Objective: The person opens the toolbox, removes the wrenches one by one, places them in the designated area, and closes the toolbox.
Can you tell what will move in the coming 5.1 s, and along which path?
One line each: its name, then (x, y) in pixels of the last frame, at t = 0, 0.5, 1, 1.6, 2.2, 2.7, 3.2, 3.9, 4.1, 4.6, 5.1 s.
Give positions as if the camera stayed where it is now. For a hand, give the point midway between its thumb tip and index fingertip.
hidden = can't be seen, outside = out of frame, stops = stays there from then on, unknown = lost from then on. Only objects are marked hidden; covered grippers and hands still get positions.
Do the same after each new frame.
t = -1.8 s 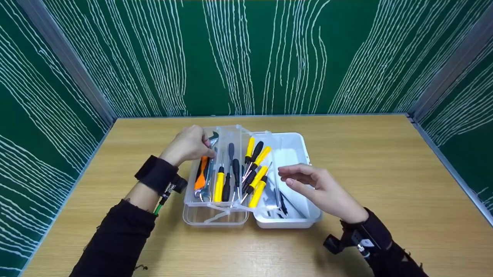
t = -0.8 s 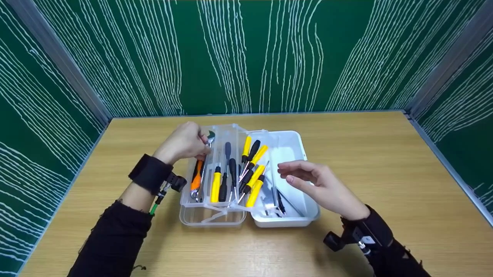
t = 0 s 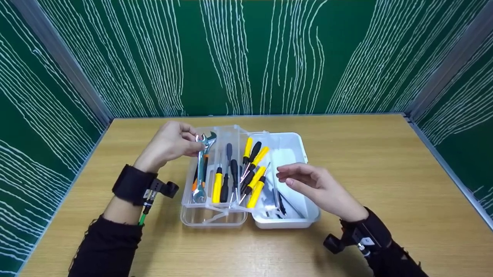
silver double open-ended wrench: (200, 168) (200, 168) (198, 162) (211, 155) (233, 157) (257, 162) (265, 166) (269, 163) (271, 161) (273, 157) (280, 155)
left hand: (212, 144) (212, 145) (204, 136) (213, 128) (237, 128) (264, 137) (272, 140) (273, 141) (272, 143) (264, 142) (248, 135)
right hand: (291, 176) (290, 176) (290, 173) (281, 170) (270, 167) (268, 169) (271, 169) (277, 167) (278, 166) (279, 164) (285, 160)

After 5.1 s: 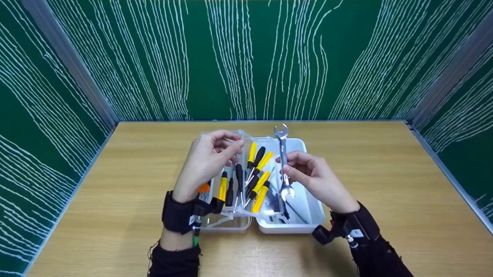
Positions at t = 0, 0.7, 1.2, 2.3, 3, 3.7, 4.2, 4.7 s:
silver double open-ended wrench: (284, 161) (287, 158) (298, 158) (327, 164) (337, 169) (347, 173) (347, 177) (347, 181)
left hand: (253, 141) (240, 137) (232, 136) (224, 140) (221, 145) (220, 146) stops
right hand: (289, 166) (293, 162) (305, 162) (332, 165) (343, 169) (354, 173) (354, 177) (355, 180)

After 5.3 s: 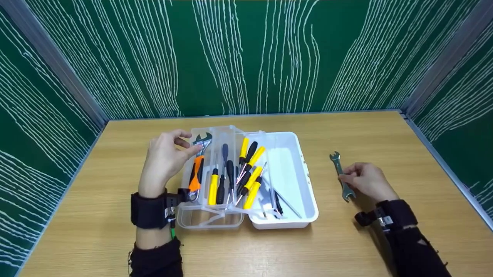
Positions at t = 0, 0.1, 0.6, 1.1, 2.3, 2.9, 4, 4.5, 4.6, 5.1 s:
left hand: (206, 141) (206, 141) (207, 141) (208, 142) (208, 143) (210, 144) (214, 144) (218, 145) stops
right hand: (350, 174) (350, 175) (352, 177) (350, 178) (340, 164) (329, 160) (308, 150) (298, 154) (296, 156) (287, 161)

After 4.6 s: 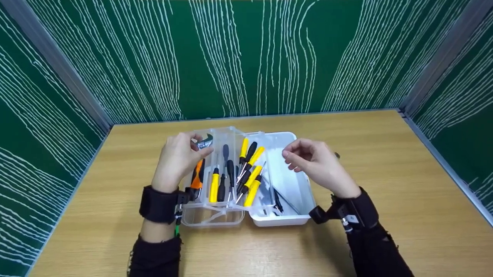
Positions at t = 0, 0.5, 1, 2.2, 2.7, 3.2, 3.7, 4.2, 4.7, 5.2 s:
left hand: (218, 144) (218, 143) (216, 139) (219, 133) (220, 137) (216, 136) (214, 134) (213, 140) (215, 139) (216, 132)
right hand: (293, 154) (286, 160) stops

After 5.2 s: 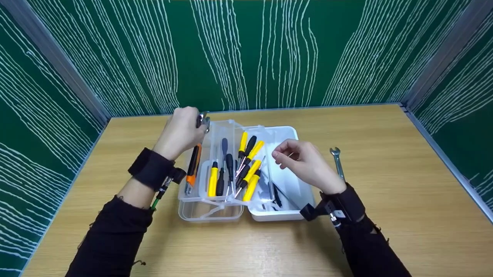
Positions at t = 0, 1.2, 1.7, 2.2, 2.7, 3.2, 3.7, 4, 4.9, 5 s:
adjustable wrench with orange and black handle: (196, 152) (204, 143) (209, 143) (215, 144) (227, 143) (235, 143) (243, 144) (249, 148) (259, 150) (258, 150)
left hand: (214, 125) (214, 113) (213, 113) (215, 114) (227, 114) (234, 114) (243, 116) (248, 117) (259, 118) (259, 118)
right hand: (284, 156) (282, 153) (281, 153) (282, 152) (280, 153) (273, 156) (269, 159) (268, 160) stops

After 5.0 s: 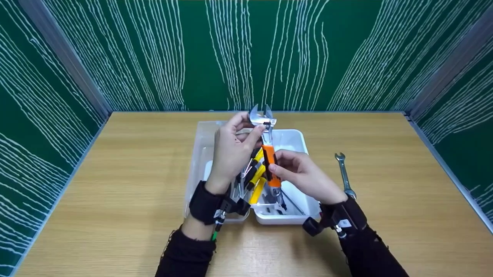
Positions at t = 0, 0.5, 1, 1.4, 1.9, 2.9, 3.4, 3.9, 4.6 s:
adjustable wrench with orange and black handle: (269, 153) (269, 152) (275, 145) (285, 142) (295, 143) (307, 148) (313, 148) (318, 148) (331, 152)
left hand: (272, 121) (271, 119) (272, 118) (272, 120) (270, 124) (259, 129) (252, 127) (245, 124) (242, 128)
right hand: (278, 166) (279, 165) (284, 158) (293, 154) (303, 155) (314, 159) (320, 158) (325, 157) (337, 161)

